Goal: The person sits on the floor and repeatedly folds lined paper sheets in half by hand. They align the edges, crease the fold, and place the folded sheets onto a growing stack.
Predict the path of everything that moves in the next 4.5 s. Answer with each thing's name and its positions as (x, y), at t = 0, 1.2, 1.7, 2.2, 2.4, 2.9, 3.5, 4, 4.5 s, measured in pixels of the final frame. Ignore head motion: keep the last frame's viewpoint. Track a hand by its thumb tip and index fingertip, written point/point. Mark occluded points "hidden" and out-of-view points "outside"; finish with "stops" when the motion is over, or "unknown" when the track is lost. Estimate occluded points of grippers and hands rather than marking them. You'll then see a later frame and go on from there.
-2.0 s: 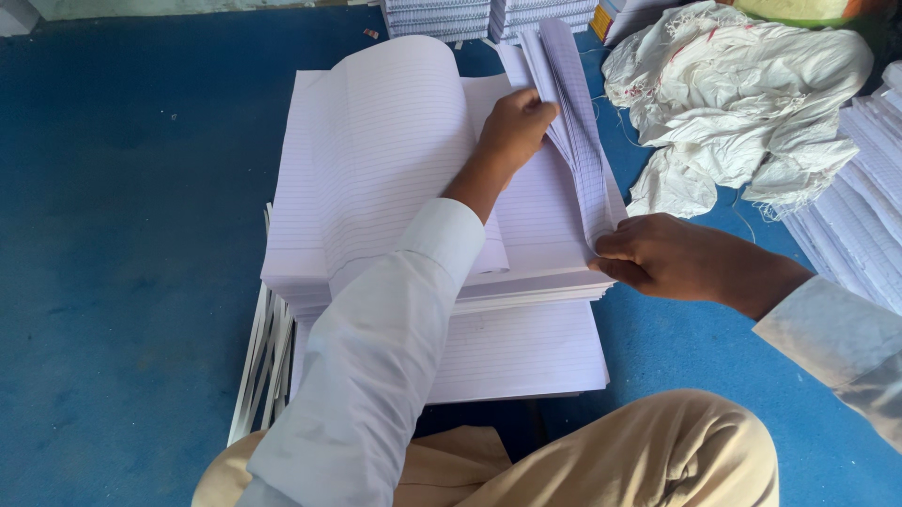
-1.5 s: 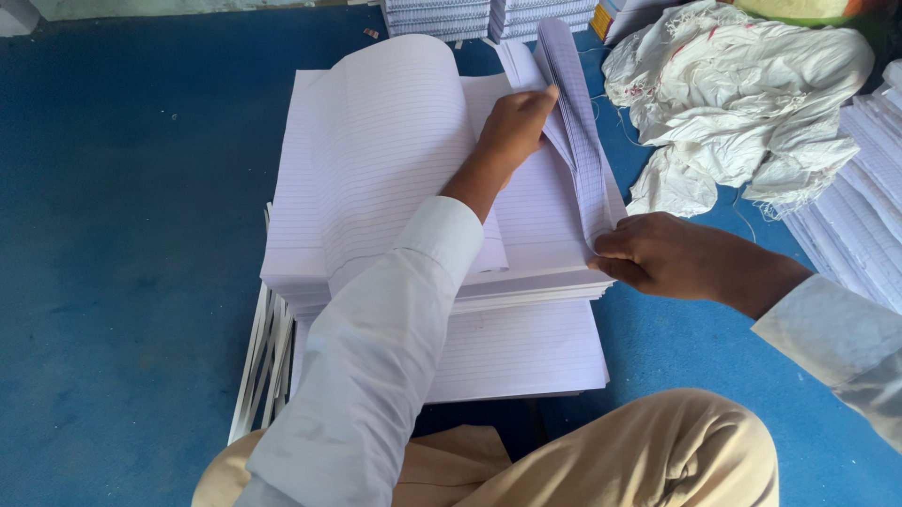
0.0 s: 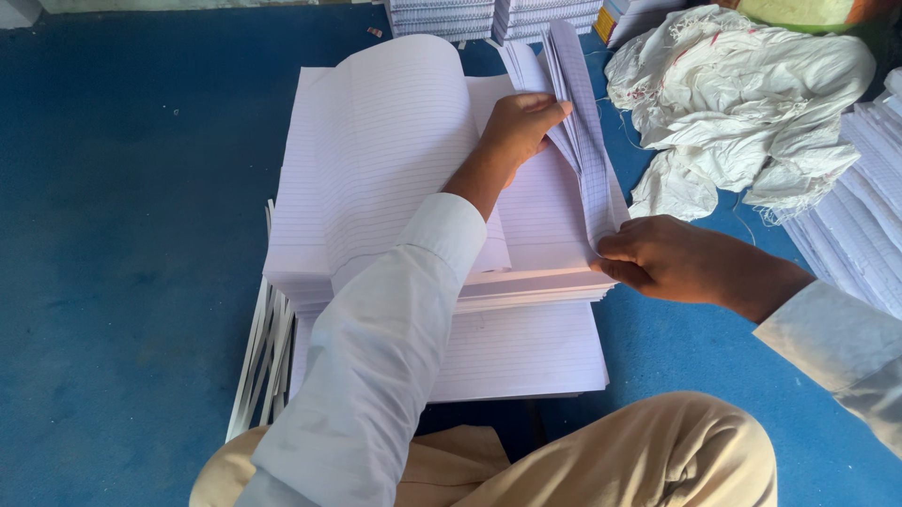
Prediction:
left hand: (569, 105)/(565, 106) (568, 102)/(565, 113) (575, 108)/(572, 105) (570, 112)/(561, 101) (560, 120)/(532, 80) (575, 106)/(555, 118) (575, 111)/(571, 107) (568, 110)/(548, 72) (575, 106)/(563, 98)

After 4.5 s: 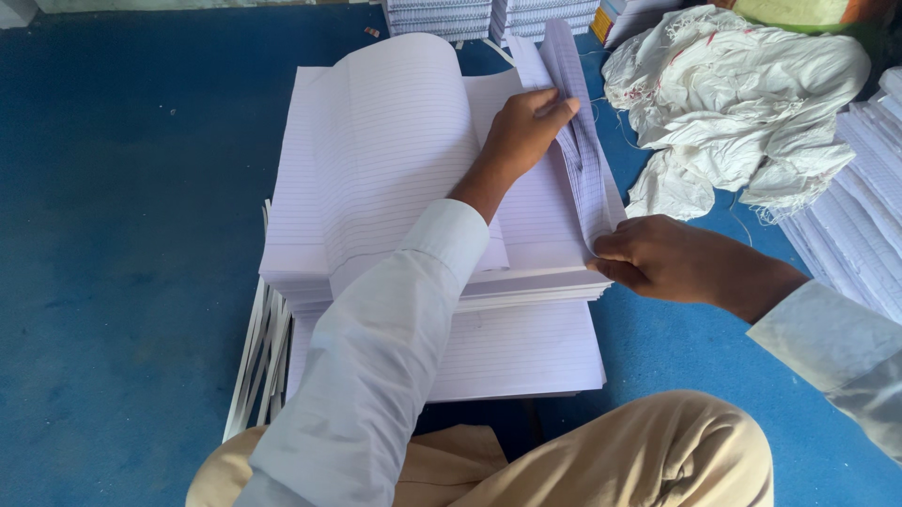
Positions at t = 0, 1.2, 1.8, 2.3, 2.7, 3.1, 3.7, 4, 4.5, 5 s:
left hand: (573, 106)/(560, 98) (558, 111)/(561, 87) (576, 112)/(556, 92) (570, 113)/(569, 101) (563, 120)/(539, 63) (579, 106)/(564, 101) (578, 115)/(554, 93) (576, 114)/(553, 92) (573, 116)/(558, 92) (569, 119)/(566, 101)

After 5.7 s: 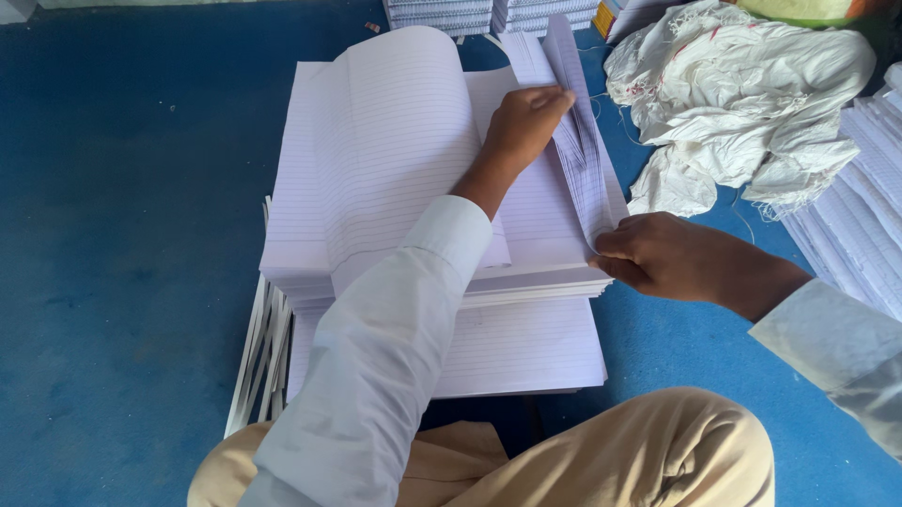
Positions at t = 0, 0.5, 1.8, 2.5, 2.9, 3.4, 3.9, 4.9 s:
left hand: (569, 103)/(566, 102) (581, 108)/(557, 87) (576, 110)/(558, 89) (573, 113)/(558, 90) (571, 118)/(572, 103) (575, 124)/(554, 94) (572, 123)/(542, 49) (579, 110)/(554, 88)

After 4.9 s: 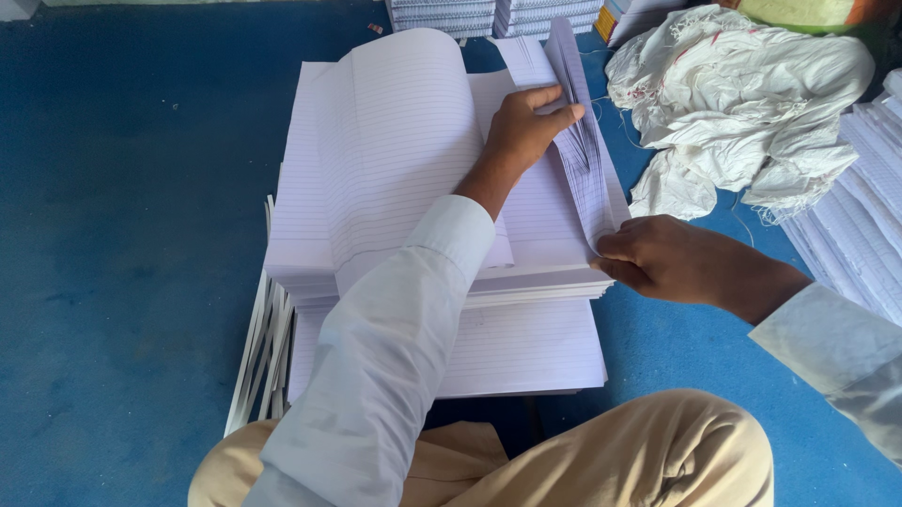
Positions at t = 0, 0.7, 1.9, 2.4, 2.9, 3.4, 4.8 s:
left hand: (581, 111)/(556, 89) (565, 117)/(546, 68) (581, 111)/(558, 89) (580, 111)/(558, 89) unknown

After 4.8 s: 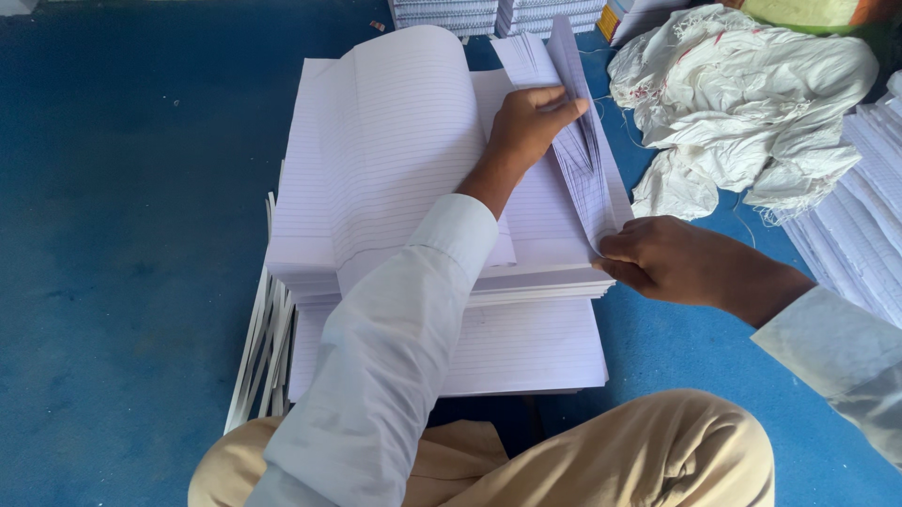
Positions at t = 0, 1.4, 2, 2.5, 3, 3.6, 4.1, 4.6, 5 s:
left hand: (586, 105)/(561, 89) (582, 102)/(566, 98) (585, 108)/(561, 89) (580, 111)/(565, 91) (567, 115)/(548, 63) (585, 106)/(555, 86) (583, 108)/(556, 88) (577, 117)/(556, 81) (574, 110)/(558, 86)

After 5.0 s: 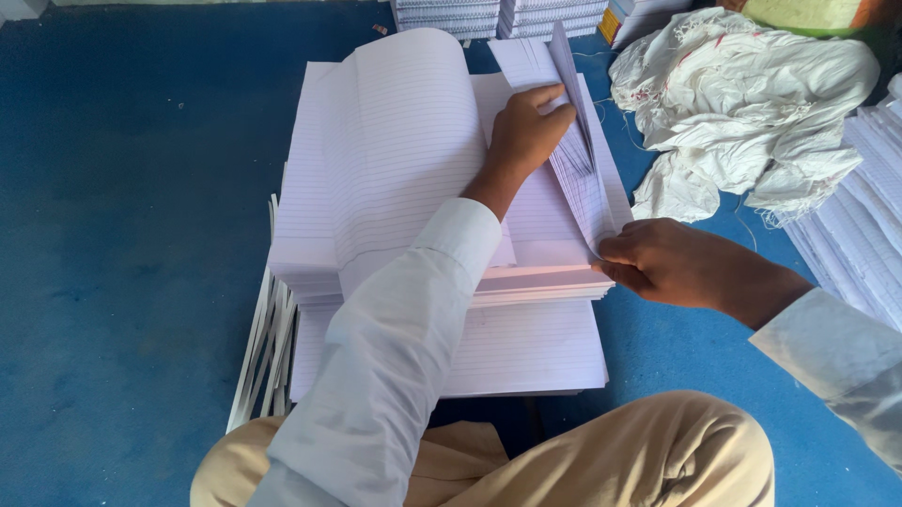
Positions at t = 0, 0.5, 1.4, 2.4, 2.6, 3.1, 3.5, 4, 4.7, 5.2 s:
left hand: (574, 113)/(558, 89) (586, 116)/(558, 87) (575, 121)/(555, 75) (588, 120)/(563, 100) (588, 120)/(563, 100) (589, 122)/(565, 101) (576, 116)/(564, 120) (561, 93)/(544, 120) stops
right hand: (603, 270)/(615, 268) (602, 269)/(617, 268) (603, 271)/(609, 267) (602, 272)/(607, 266) (602, 270)/(611, 267) (600, 270)/(611, 268) (602, 271)/(618, 266) (623, 273)/(653, 251) (597, 303)/(662, 241) (671, 214)/(671, 188)

